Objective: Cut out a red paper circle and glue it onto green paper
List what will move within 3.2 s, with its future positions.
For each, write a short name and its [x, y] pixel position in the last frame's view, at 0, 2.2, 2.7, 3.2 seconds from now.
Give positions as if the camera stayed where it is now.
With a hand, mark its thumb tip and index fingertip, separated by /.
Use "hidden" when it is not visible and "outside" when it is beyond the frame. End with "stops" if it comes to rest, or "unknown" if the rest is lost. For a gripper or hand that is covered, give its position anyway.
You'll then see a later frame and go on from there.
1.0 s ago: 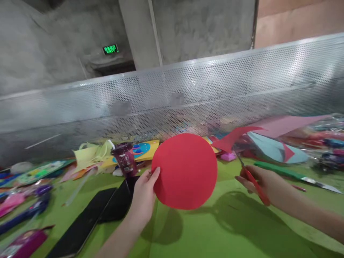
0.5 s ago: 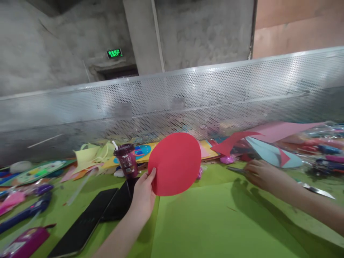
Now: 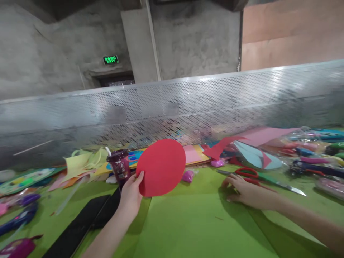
green paper sheet: [204, 226] outside [282, 250] [237, 223]
right hand: [228, 197]/[225, 188] [275, 173]/[276, 185] [244, 209]/[235, 211] [221, 185]/[218, 163]

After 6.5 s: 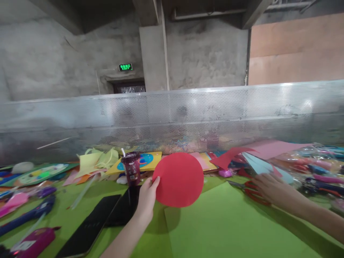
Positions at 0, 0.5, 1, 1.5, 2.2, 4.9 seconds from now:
red paper circle: [178, 180] [179, 184] [178, 182] [180, 185] [185, 188] [207, 227]
red-handled scissors: [248, 186] [251, 186] [222, 181] [216, 200] [232, 176] [232, 189]
left hand: [161, 176]/[161, 177] [162, 176]/[163, 178] [161, 177]/[161, 178] [162, 178]/[161, 178] [166, 178]/[166, 179] [171, 178]/[180, 179]

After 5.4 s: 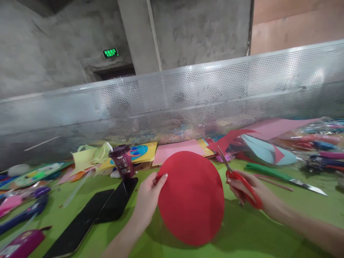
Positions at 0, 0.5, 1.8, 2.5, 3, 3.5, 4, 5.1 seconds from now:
red-handled scissors: [233, 178] [233, 183] [231, 183] [231, 183] [232, 183] [231, 184] [230, 184] [231, 188]
left hand: [167, 175]/[169, 175] [166, 174]/[168, 172] [164, 173]/[166, 171] [164, 173]/[166, 170] [163, 173]/[166, 170] [163, 172]/[164, 168] stops
right hand: [226, 178]/[233, 185] [224, 188]/[232, 193] [224, 188]/[229, 193] [225, 190]/[231, 194] [225, 187]/[230, 193] [225, 187]/[232, 196] [225, 188]/[235, 198] [224, 191]/[238, 200]

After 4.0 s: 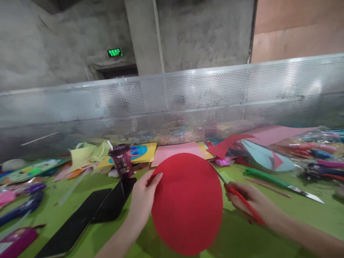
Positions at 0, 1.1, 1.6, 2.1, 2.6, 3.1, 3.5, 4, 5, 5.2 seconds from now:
red paper circle: [187, 204] [184, 203] [185, 186] [183, 183] [186, 185] [187, 185] [188, 186] stops
left hand: [162, 173]/[163, 170] [161, 172]/[163, 170] [160, 171]/[163, 169] [159, 172]/[159, 177] [161, 174]/[162, 179] [162, 174]/[162, 179] stops

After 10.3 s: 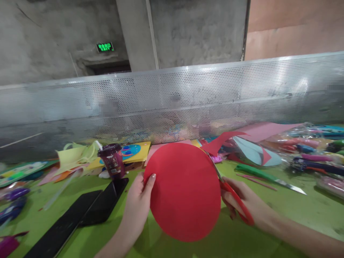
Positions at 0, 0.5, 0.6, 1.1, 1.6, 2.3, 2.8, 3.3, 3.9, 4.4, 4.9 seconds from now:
red paper circle: [183, 191] [182, 191] [182, 191] [179, 189] [179, 190] [181, 195] [181, 195] [180, 194] [180, 195] [181, 197] [181, 199]

